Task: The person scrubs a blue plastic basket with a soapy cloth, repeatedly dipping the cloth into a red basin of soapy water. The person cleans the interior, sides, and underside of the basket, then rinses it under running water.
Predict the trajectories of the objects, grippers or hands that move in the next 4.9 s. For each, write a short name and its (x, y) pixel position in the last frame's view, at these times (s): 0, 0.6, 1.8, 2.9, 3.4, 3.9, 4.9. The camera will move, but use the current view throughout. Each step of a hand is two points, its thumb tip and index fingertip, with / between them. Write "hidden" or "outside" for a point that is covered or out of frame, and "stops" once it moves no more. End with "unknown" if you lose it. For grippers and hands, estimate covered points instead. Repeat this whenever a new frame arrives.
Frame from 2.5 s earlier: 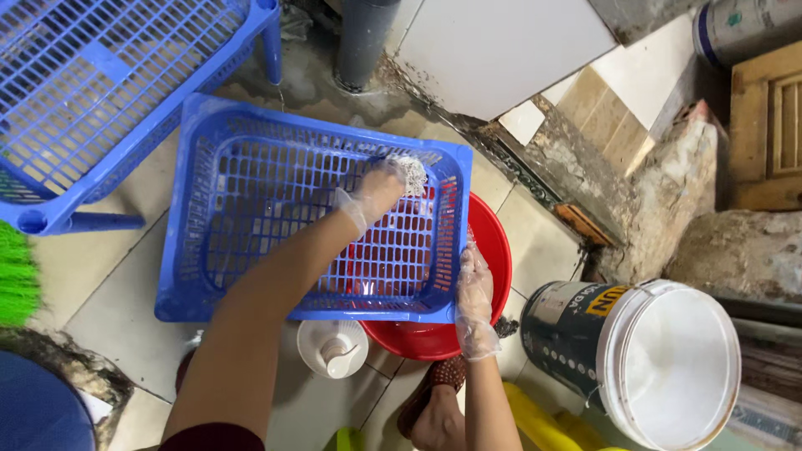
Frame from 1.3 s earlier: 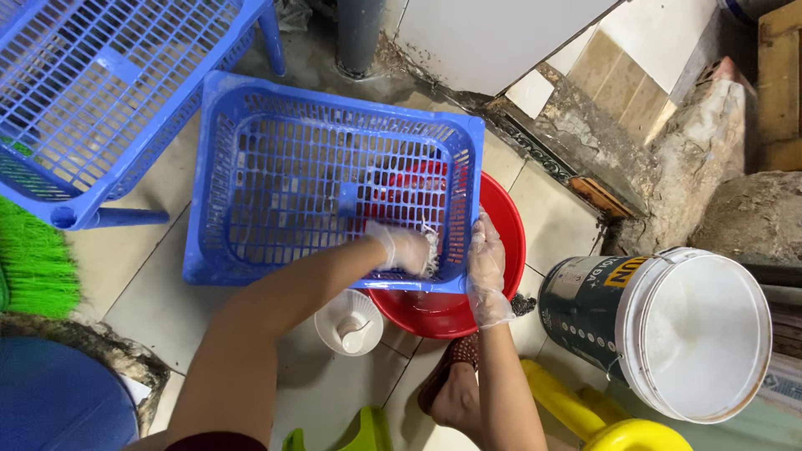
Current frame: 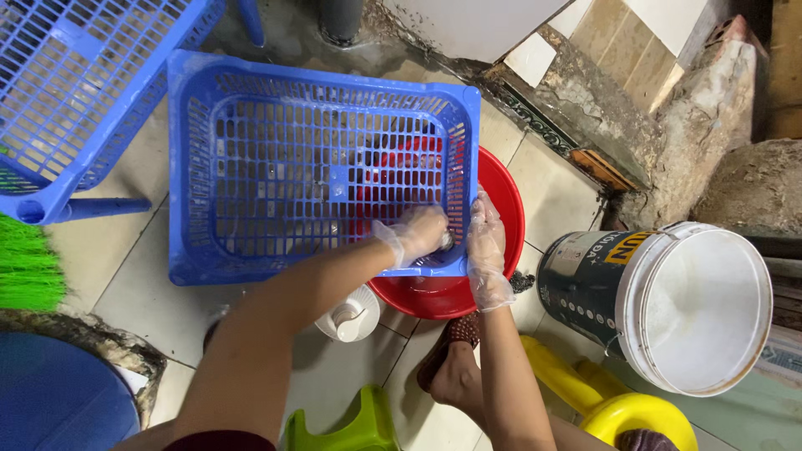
blue plastic basket: (326, 173) (321, 183) (315, 181) (307, 182) (319, 209) (310, 182) (306, 181)
white soapy mesh cloth: (441, 234) (438, 259) (428, 272) (437, 251) (429, 241) (429, 269) (461, 248)
left hand: (436, 236)/(438, 227) (434, 263)/(444, 261) (427, 272)/(445, 264) (440, 245)/(438, 236) (436, 227)/(439, 213) (390, 270)/(389, 261) (387, 268)/(401, 257)
right hand: (474, 203)/(472, 186) (478, 208)/(468, 194) (456, 223)/(447, 220) (453, 225)/(444, 222) (453, 241)/(462, 213) (414, 287)/(422, 272) (452, 245)/(474, 235)

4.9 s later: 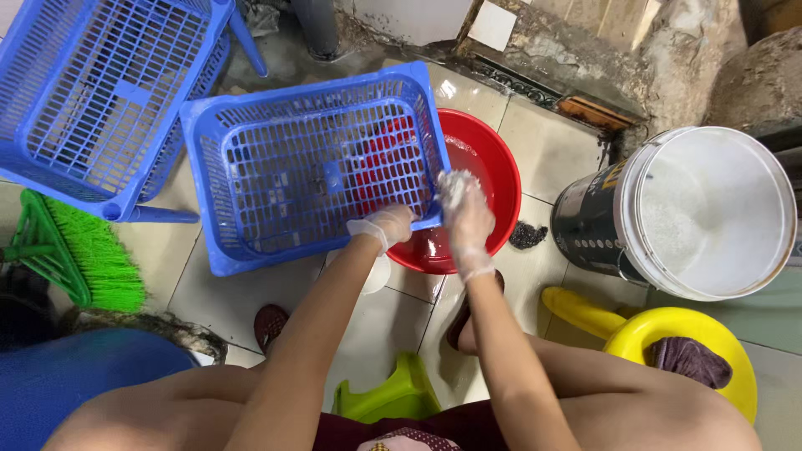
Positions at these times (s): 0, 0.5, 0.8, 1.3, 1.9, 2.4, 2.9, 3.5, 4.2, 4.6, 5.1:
blue plastic basket: (318, 169) (321, 169) (326, 169) (340, 168) (342, 169) (365, 170) (362, 169) (363, 173) (366, 166) stops
white soapy mesh cloth: (454, 190) (430, 121) (431, 115) (443, 87) (379, 72) (284, 98) (444, 66) (447, 56) (417, 91) (438, 103) (409, 106)
left hand: (402, 231)/(413, 221) (405, 239)/(416, 219) (408, 238)/(418, 216) (341, 192)/(325, 138) (335, 219)/(327, 158) (348, 217)/(340, 158) (351, 216)/(340, 155) (353, 215)/(343, 155) (356, 214)/(345, 152) (359, 209)/(347, 147) (359, 207)/(344, 148)
right hand: (445, 190)/(463, 176) (422, 125)/(448, 94) (425, 121)/(442, 99) (440, 96)/(450, 72) (375, 58)/(388, 56) (286, 104)/(283, 81) (446, 59)/(456, 44) (448, 55)/(442, 44) (432, 96)/(422, 77) (435, 105)/(436, 102) (417, 120)/(411, 111)

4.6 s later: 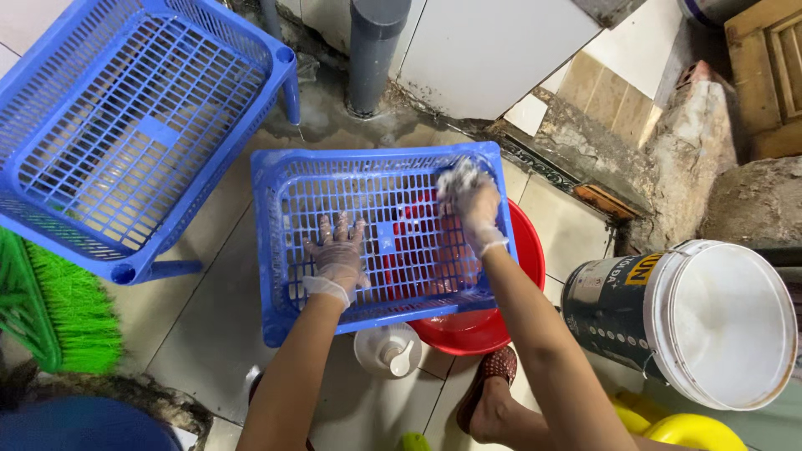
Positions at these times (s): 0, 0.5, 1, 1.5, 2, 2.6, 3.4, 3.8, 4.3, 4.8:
blue plastic basket: (382, 239) (382, 237) (389, 228) (388, 227) (387, 229) (388, 223) (388, 217) (403, 227) (401, 224) (416, 210)
white soapy mesh cloth: (457, 183) (428, 181) (390, 247) (399, 247) (410, 270) (381, 230) (379, 250) (383, 234) (349, 240) (383, 229)
left hand: (369, 287)/(363, 218) (370, 284)/(359, 217) (369, 282)/(356, 213) (370, 283)/(354, 214) (371, 285)/(356, 215) (373, 283)/(350, 211) (370, 274)/(351, 208) (313, 241)/(316, 209) (299, 229)/(294, 186) (314, 217)/(313, 174)
right hand: (455, 185)/(455, 181) (435, 196)/(429, 185) (397, 260)/(380, 245) (406, 250)/(385, 246) (406, 278)/(395, 266) (386, 241)/(383, 239) (374, 254)/(366, 247) (384, 234)/(380, 230) (349, 259)/(345, 241) (384, 228)/(390, 234)

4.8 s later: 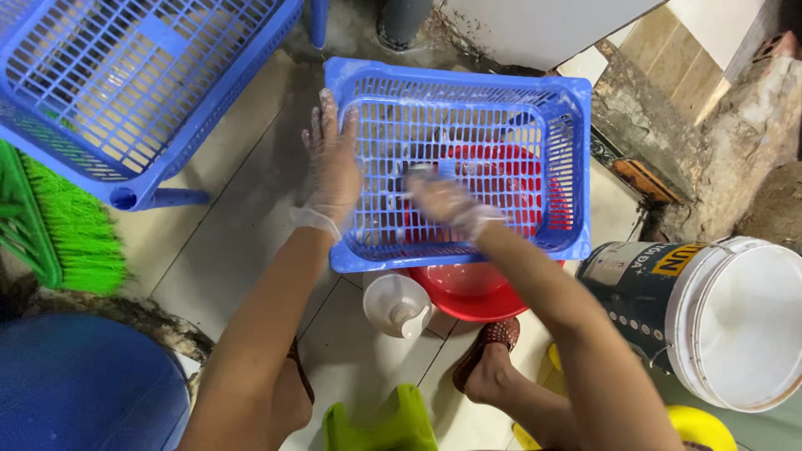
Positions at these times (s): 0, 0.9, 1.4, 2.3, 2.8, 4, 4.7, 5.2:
white soapy mesh cloth: (415, 182) (468, 186) (419, 185) (490, 193) (409, 189) (468, 174) (442, 190) (462, 194)
left hand: (345, 159)/(350, 109) (353, 153)/(355, 106) (351, 151)/(351, 106) (344, 148)/(345, 104) (345, 149)/(341, 100) (344, 148)/(341, 100) (344, 142)/(340, 96) (445, 167)/(442, 140)
right hand: (417, 182)/(420, 189) (461, 192)/(462, 198) (418, 192)/(422, 196) (488, 183)/(492, 183) (413, 191)/(420, 188) (473, 179)/(475, 167) (442, 206)/(436, 186) (561, 274)/(562, 270)

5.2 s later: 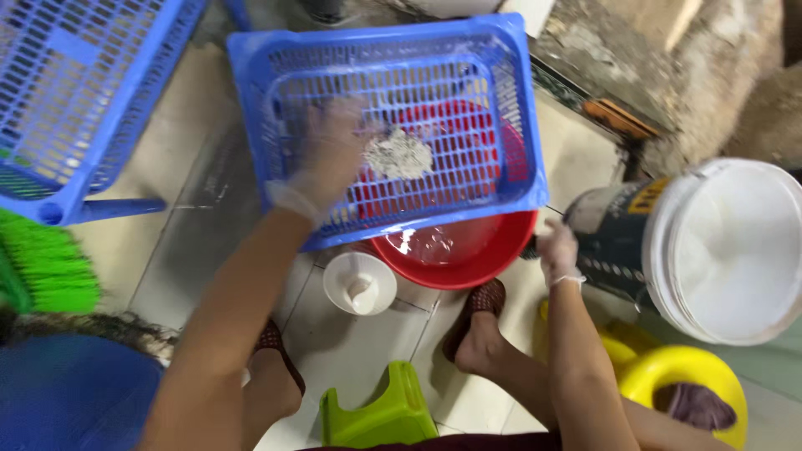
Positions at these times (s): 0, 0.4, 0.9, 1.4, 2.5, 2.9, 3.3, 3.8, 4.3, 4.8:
white soapy mesh cloth: (399, 155) (407, 165) (351, 152) (303, 112) (313, 119) (314, 115) (316, 119) (319, 120) (320, 115) (321, 113)
dark steel wool scrubber: (531, 247) (550, 229) (443, 136) (388, 144) (364, 129) (355, 135) (369, 133) (365, 120) (365, 161) (371, 155)
left hand: (375, 130)/(366, 102) (398, 161)/(398, 160) (353, 172)/(346, 128) (311, 126)/(320, 99) (312, 149)/(337, 110) (315, 143)/(340, 109) (321, 142)/(341, 112) stops
right hand: (537, 223)/(537, 219) (542, 218)/(555, 226) (449, 143)/(452, 113) (391, 163)/(385, 144) (378, 153)/(363, 150) (366, 156)/(356, 146) (392, 152)/(373, 151) (383, 152)/(367, 130) (386, 168)/(363, 168) (403, 138)/(394, 135)

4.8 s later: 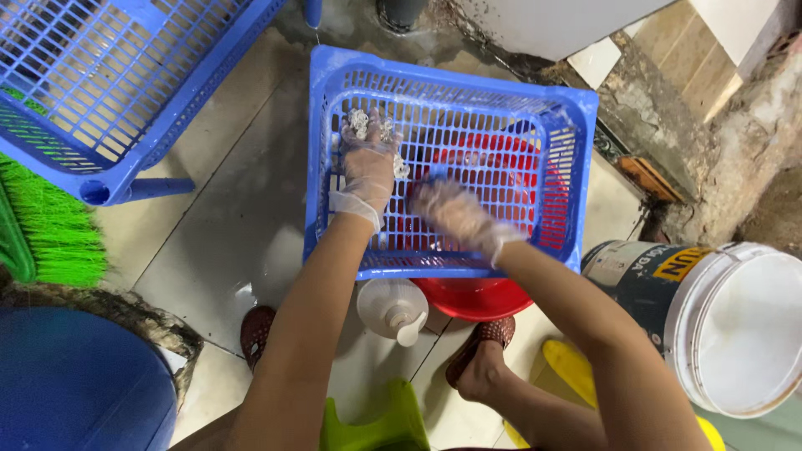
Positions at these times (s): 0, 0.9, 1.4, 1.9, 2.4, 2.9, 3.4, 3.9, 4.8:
blue plastic basket: (447, 167) (449, 174) (450, 172) (451, 166) (443, 162) (435, 189) (444, 182) (440, 187) (439, 187)
white soapy mesh cloth: (375, 133) (375, 136) (376, 135) (376, 129) (370, 137) (419, 216) (444, 212) (417, 177) (425, 202)
dark steel wool scrubber: (427, 193) (437, 156) (437, 148) (431, 200) (499, 183) (609, 238) hidden hidden hidden
left hand: (366, 161)/(399, 134) (373, 161)/(398, 142) (371, 160)/(398, 138) (368, 160)/(400, 135) (378, 153)/(379, 150) (421, 209)/(431, 186) (452, 203)/(433, 160) (389, 238)/(392, 158) (316, 168)/(286, 131)
right hand: (454, 178)/(445, 171) (437, 180)/(428, 168) (428, 168)/(427, 164) (436, 213)/(418, 207) (500, 168)/(499, 168) (625, 224)/(628, 221) (456, 212)/(451, 183) (424, 176)/(415, 165) (447, 206)/(424, 188)

